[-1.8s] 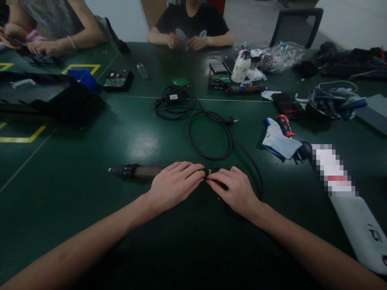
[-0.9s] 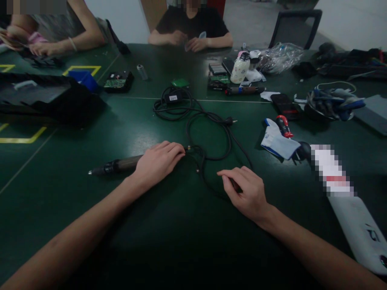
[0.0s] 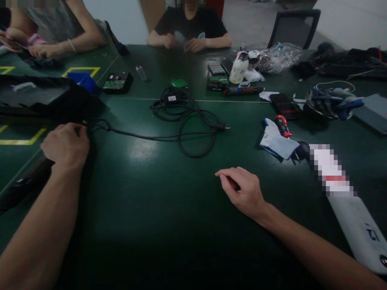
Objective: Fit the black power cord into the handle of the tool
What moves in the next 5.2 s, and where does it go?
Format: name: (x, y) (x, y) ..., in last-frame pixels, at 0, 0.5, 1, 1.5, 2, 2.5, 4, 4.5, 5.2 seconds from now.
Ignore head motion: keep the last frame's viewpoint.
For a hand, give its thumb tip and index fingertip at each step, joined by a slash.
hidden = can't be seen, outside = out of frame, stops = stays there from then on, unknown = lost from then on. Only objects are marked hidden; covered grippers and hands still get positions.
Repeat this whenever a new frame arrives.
black and brown electric screwdriver: (31, 179) (48, 169) (112, 151) (151, 160) (155, 161) (159, 158) (157, 157) (158, 167) (159, 167)
black power cord with adapter: (178, 135) (182, 137) (210, 135) (212, 137) (214, 137) (216, 136) stops
left hand: (88, 128)/(82, 129) (120, 134)/(110, 135) (182, 165)/(184, 162) (212, 220)/(212, 211) (190, 211)/(194, 206) (188, 183)/(191, 180) (189, 175)/(194, 162) (198, 181)/(198, 169) (197, 181)/(203, 175)
right hand: (222, 177)/(217, 176) (221, 178)/(215, 177) (224, 173)/(219, 173) (228, 166)/(223, 167) (227, 168)/(222, 169) (218, 184)/(212, 181) (213, 184)/(212, 183) (211, 184)/(214, 186) (210, 184)/(211, 183)

